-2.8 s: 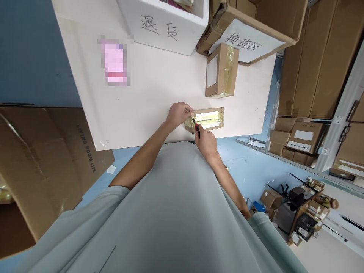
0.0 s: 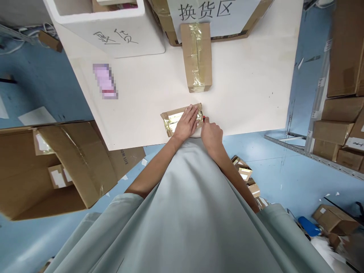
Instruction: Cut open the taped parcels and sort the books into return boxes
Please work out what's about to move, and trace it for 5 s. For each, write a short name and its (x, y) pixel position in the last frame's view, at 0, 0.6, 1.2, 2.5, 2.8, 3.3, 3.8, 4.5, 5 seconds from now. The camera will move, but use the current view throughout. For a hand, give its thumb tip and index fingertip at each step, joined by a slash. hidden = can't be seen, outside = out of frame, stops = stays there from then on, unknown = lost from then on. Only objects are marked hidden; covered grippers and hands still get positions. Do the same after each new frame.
small taped cardboard parcel: (181, 121) (182, 120) (184, 119) (167, 123) stops
red and black utility knife: (204, 120) (205, 133) (218, 109) (179, 131) (179, 131) (216, 115) (147, 128) (117, 135) (143, 132)
left hand: (198, 120)/(200, 109) (197, 121)/(200, 109) (177, 131)/(165, 118) (157, 132)/(160, 130) (154, 129)/(157, 124) (154, 128)/(159, 126) (154, 127)/(156, 122) stops
right hand: (207, 125)/(206, 122) (211, 136)/(211, 132) (218, 113)/(219, 108) (181, 121)/(181, 114) (202, 115)/(203, 108) (225, 118)/(230, 112) (183, 122)/(184, 117) (165, 128)/(160, 122) (169, 127)/(169, 123)

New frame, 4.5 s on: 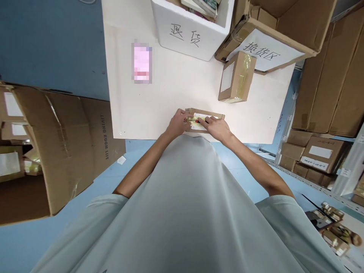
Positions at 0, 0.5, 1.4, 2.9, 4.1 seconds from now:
red and black utility knife: (203, 121) (219, 124) (239, 126) (235, 130) (235, 130)
right hand: (208, 125)/(199, 119) (212, 125)/(206, 122) (236, 128)/(229, 124) (205, 116)/(202, 112) (205, 109)/(209, 109)

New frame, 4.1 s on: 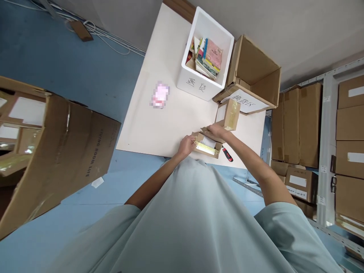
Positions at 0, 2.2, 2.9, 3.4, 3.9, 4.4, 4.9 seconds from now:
small taped cardboard parcel: (207, 144) (203, 134) stops
left hand: (195, 144)/(196, 140) (198, 138)/(196, 124) (191, 137)/(199, 135) (189, 134)/(196, 127) (186, 132)/(193, 123) (186, 135)/(191, 130) (199, 137)/(202, 129)

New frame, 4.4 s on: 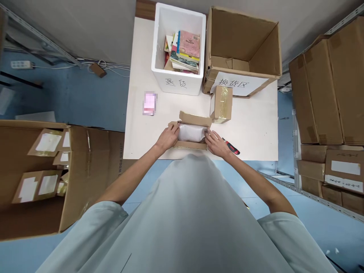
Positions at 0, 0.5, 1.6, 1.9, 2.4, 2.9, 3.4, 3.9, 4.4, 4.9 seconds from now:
small taped cardboard parcel: (192, 133) (201, 131) (208, 127) (206, 129) (190, 127) stops
white foam wrapping sheet: (191, 133) (196, 132) (193, 136) (197, 137) (193, 138) (196, 122) (193, 94) (191, 98) stops
small pink picture book: hidden hidden hidden hidden hidden hidden (185, 135) (191, 136) (188, 136) (192, 125)
left hand: (175, 136)/(181, 130) (189, 135)/(191, 127) (191, 140)/(191, 138) (192, 139)/(193, 139) (187, 140)/(191, 134) (196, 128)/(193, 115) (189, 96)/(189, 85) (189, 139)/(192, 138) (186, 138)/(187, 141) (189, 125)/(188, 127)
right hand: (208, 145)/(203, 139) (204, 145)/(206, 134) (202, 143)/(205, 131) (202, 142)/(204, 129) (201, 140)/(195, 140) (198, 125)/(197, 112) (193, 98)/(201, 83) (200, 134)/(198, 132) (191, 135)/(191, 135) (199, 127)/(202, 121)

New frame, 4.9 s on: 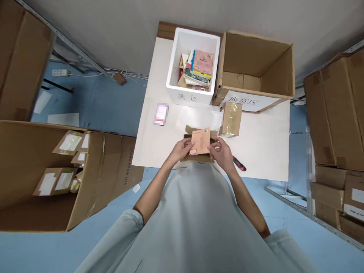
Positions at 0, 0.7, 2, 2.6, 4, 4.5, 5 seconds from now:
small pink picture book: (200, 142) (205, 134) (207, 145) (212, 146) (211, 146) (209, 138) (207, 142)
left hand: (197, 141)/(195, 142) (199, 142)/(195, 138) (210, 161)/(209, 152) (201, 156)/(198, 151) (200, 145)/(200, 149) (201, 144)/(197, 141) (203, 137)/(194, 147)
right hand: (207, 145)/(210, 138) (218, 145)/(219, 136) (207, 153)/(207, 148) (222, 150)/(219, 143) (224, 145)/(220, 144) (223, 143)/(222, 135) (221, 140)/(219, 146)

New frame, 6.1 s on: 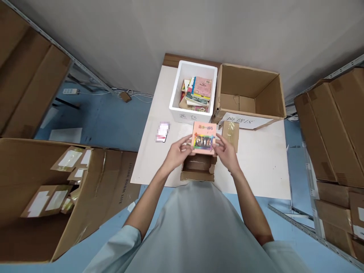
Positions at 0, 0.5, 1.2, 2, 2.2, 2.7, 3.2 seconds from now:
white foam wrapping sheet: (185, 131) (185, 131) (199, 132) (200, 125) (193, 121) (186, 117) (194, 125)
small pink picture book: (204, 138) (199, 90) stops
left hand: (196, 147)/(194, 135) (187, 122)/(186, 117) (194, 139)/(196, 129) (198, 129)/(191, 126) (183, 124)/(177, 115) (180, 123)/(177, 117) (190, 126)/(189, 120)
right hand: (211, 143)/(214, 131) (210, 127)/(211, 125) (206, 138)/(205, 138) (203, 130)/(207, 119) (209, 132)/(210, 125) (206, 143)/(210, 135) (202, 136)/(203, 136)

